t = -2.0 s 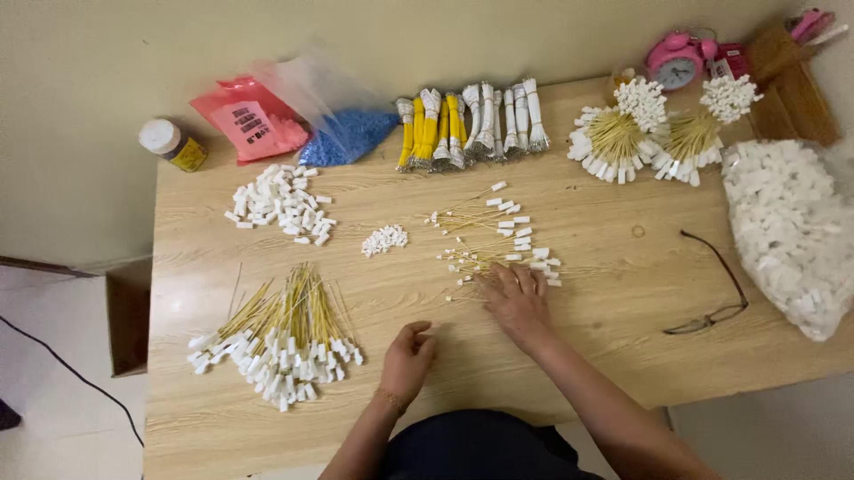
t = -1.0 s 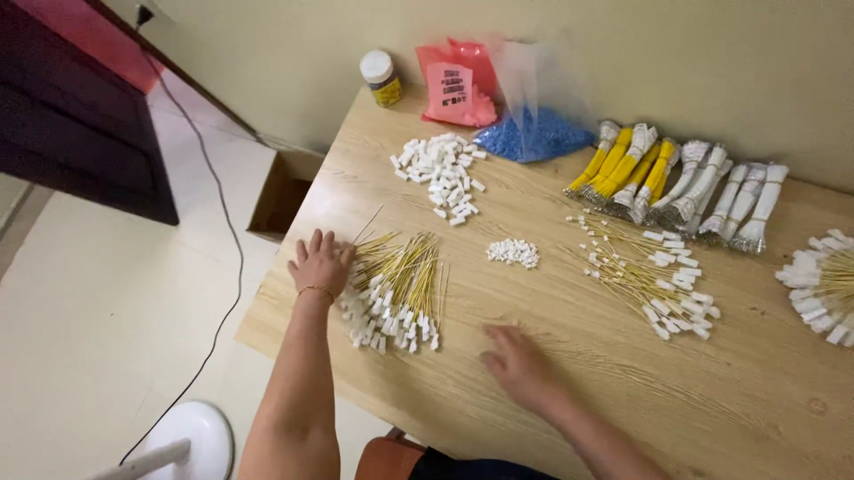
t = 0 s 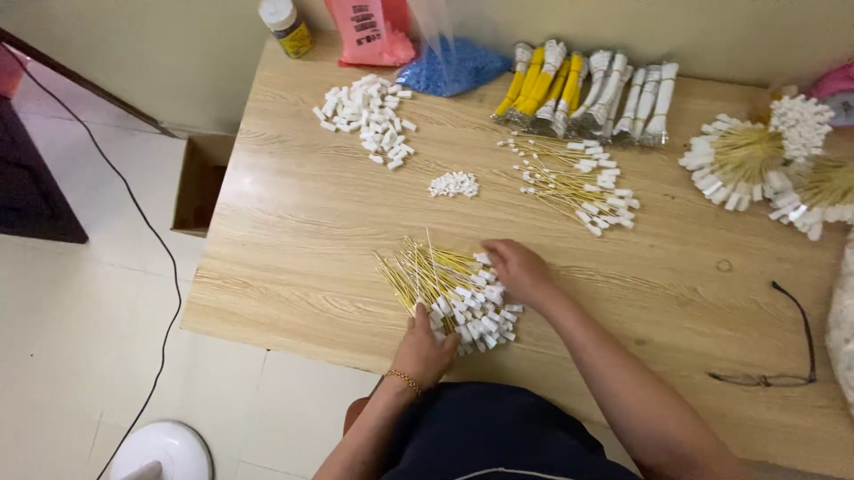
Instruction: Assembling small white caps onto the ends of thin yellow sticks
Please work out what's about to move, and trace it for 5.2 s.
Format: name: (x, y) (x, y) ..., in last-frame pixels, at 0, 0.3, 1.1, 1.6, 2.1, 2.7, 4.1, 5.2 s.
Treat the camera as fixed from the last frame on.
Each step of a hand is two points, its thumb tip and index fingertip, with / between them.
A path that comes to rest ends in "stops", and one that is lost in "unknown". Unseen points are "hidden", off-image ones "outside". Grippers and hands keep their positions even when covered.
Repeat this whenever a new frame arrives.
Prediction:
large pile of yellow sticks with white ends: (451, 293) (469, 292) (487, 309) stops
thin yellow stick with white end: hidden hidden hidden (527, 243) (548, 226) (522, 251) (565, 213) (590, 229)
small white cap: hidden hidden hidden hidden hidden hidden (494, 189) (518, 221)
left hand: (463, 339)/(423, 306) (481, 340)/(440, 312) (488, 270)/(475, 223) (522, 244)/(515, 210) (481, 236)/(486, 236) (499, 262)/(501, 261) (490, 185)/(496, 178) (508, 220)/(517, 212)
right hand: (492, 260)/(483, 248) (519, 260)/(508, 246) (534, 258)/(538, 237) (525, 240)/(531, 229) (615, 228)/(618, 208) (511, 251)/(510, 250) (536, 207)/(539, 205) (547, 220)/(547, 231)

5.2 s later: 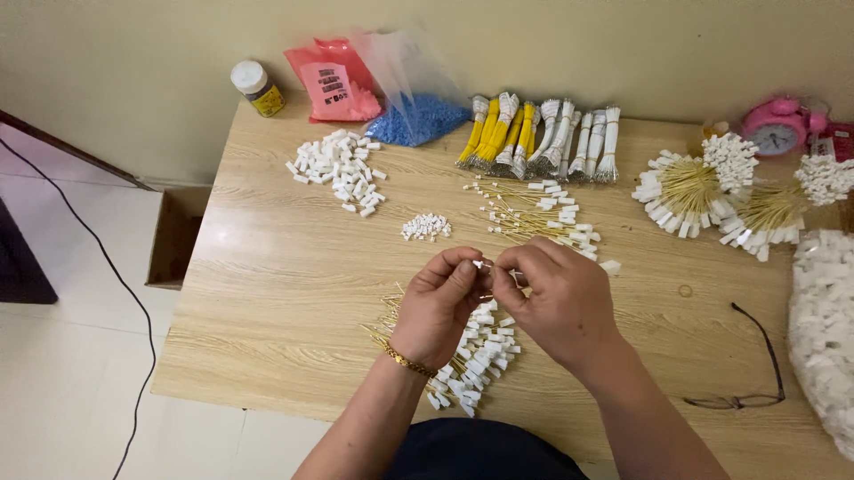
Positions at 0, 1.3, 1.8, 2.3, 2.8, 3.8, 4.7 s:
thin yellow stick with white end: (540, 269) (494, 274) (501, 271) (502, 273) (502, 273) (526, 265) (539, 266)
small white cap: (478, 264) (465, 263) (468, 265) (470, 268) (469, 267) (487, 257) (496, 254)
left hand: (468, 264)/(476, 256) (456, 263)/(463, 255) (462, 266)/(468, 258) (461, 268)/(467, 262) (462, 268)/(468, 263) (432, 273)/(434, 265) (453, 294)/(458, 282)
right hand: (498, 265)/(498, 276) (482, 276)/(483, 275) (485, 275)/(490, 275) (487, 269)/(491, 274) (488, 270)/(494, 277) (499, 264)/(502, 260) (474, 287)/(472, 281)

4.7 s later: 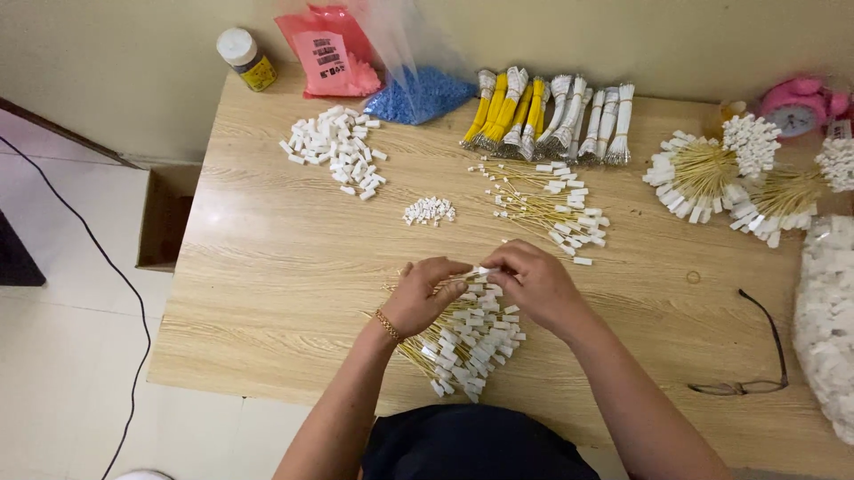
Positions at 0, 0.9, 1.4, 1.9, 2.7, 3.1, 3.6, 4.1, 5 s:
thin yellow stick with white end: (456, 276) (499, 280) (529, 256) (532, 249) (545, 269) (548, 270) (538, 266) (519, 261) (546, 258)
small white cap: hidden hidden hidden (436, 220) (483, 253) (490, 256) (494, 255) (481, 248) (491, 254)
left hand: (466, 282)/(471, 269) (477, 284)/(478, 285) (450, 237)/(441, 231) (450, 227)/(441, 229) (472, 253)/(484, 245) (478, 256)/(491, 251) (483, 255)/(492, 252) (472, 247)/(480, 240) (479, 256)/(484, 246)
right hand: (489, 276)/(488, 270) (489, 282)/(487, 282) (510, 253)/(509, 255) (515, 248)/(512, 248) (517, 261)/(517, 269) (524, 262)/(523, 269) (512, 253)/(519, 265) (507, 267)/(502, 262) (520, 253)/(523, 267)

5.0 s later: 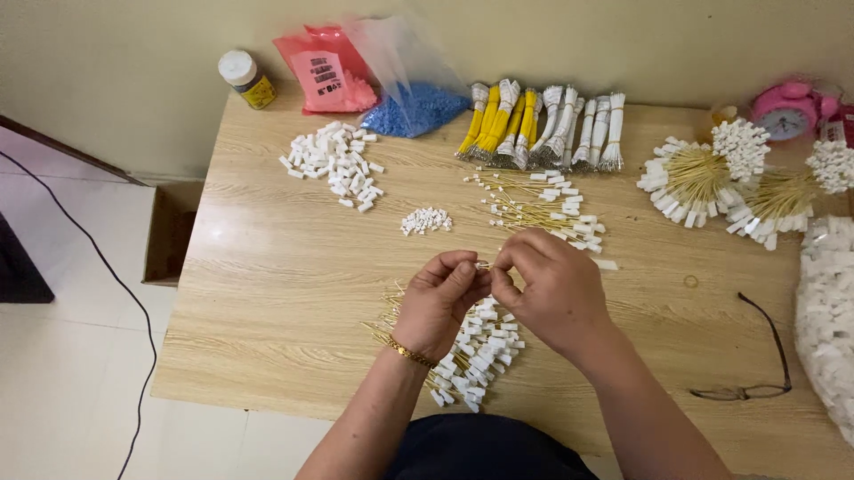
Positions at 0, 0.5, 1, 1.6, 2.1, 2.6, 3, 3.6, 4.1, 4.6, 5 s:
thin yellow stick with white end: hidden hidden (443, 280) (485, 284) (497, 288) (525, 260) (534, 257) (525, 260) (530, 289) (542, 289) (512, 284)
small white cap: (478, 264) (482, 241) (486, 249) (488, 250) (488, 250) (488, 250) (488, 250) (488, 250) hidden hidden hidden
small white cap: hidden hidden hidden hidden hidden hidden (440, 222) (469, 244) (471, 276) (479, 276) (469, 269)
left hand: (467, 266)/(472, 256) (452, 250)/(453, 239) (458, 286)/(455, 279) (474, 289)/(481, 285) (469, 295)/(469, 294) (473, 271)/(466, 269) (454, 232)/(442, 234) (462, 248)/(465, 237) (461, 274)/(468, 267) (467, 275)/(476, 269) (460, 270)/(468, 263)
right hand: (503, 263)/(506, 276) (498, 245)/(501, 245) (494, 256)/(492, 252) (515, 285)/(506, 276) (498, 292)/(490, 283) (506, 259)/(505, 258) (516, 262)/(515, 263) (499, 265)/(502, 263) (499, 286)/(498, 292) (508, 280)/(507, 288) (491, 280)/(485, 276)

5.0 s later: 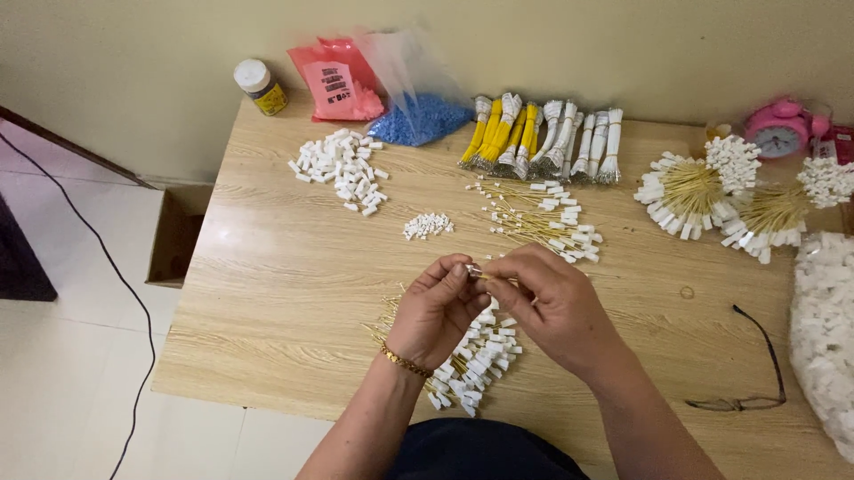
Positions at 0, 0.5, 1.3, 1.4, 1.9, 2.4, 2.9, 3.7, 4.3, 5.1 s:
thin yellow stick with white end: (510, 279) (507, 273) (526, 267) (527, 266) (522, 264) (537, 268) (530, 269) (530, 269) (530, 269) hidden
thin yellow stick with white end: hidden hidden hidden hidden hidden hidden (457, 286) (470, 293) (504, 279) (517, 261)
small white cap: (470, 268) (468, 269) (470, 269) (469, 268) (477, 265) (488, 257) (488, 255) (488, 255) (488, 255) hidden
left hand: (461, 270)/(469, 264) (460, 270)/(466, 263) (464, 270)/(471, 264) (464, 270)/(471, 264) (468, 268)/(474, 261) (457, 292)/(451, 288) (455, 291)/(452, 288) (444, 295)/(447, 293) (423, 251)/(416, 246) (455, 255)/(454, 238)
right hand: (491, 275)/(485, 272) (489, 274)/(488, 280) (494, 270)/(496, 280) (494, 269)/(496, 280) (486, 268)/(492, 273) (513, 272)/(514, 266) (470, 294)/(467, 287) (496, 294)/(489, 278) (484, 286)/(485, 283) (485, 258)/(485, 254)

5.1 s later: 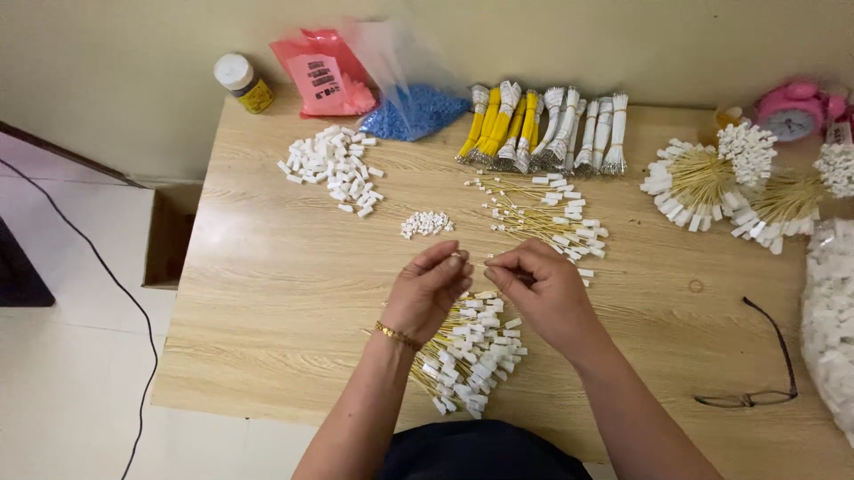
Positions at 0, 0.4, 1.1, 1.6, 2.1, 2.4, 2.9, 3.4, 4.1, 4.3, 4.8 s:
thin yellow stick with white end: (523, 273) (524, 297) (534, 301) (525, 292) (504, 297) (508, 291) (519, 287) (520, 279) (544, 277) (543, 281) (533, 271)
small white cap: (456, 255) (468, 282) (476, 287) (483, 283) (468, 279) (470, 283) (477, 284) (478, 283) (484, 288) (486, 286) (484, 261)
left hand: (456, 263)/(455, 244) (461, 289)/(468, 269) (468, 289)/(474, 280) (473, 285)/(479, 277) (459, 279)/(468, 272) (461, 284)/(469, 276) (468, 287)/(474, 278) (467, 284)/(475, 276) (474, 288)/(479, 279) (475, 285)/(479, 277) (461, 278)/(457, 263)
right hand: (489, 271)/(489, 265) (494, 303)/(492, 304) (508, 302)/(505, 318) (497, 289)/(496, 297) (496, 320)/(504, 323) (510, 310)/(514, 311) (499, 295)/(504, 295) (503, 291)/(505, 293) (502, 288)/(507, 299) (496, 284)/(500, 297) (497, 268)/(497, 264)

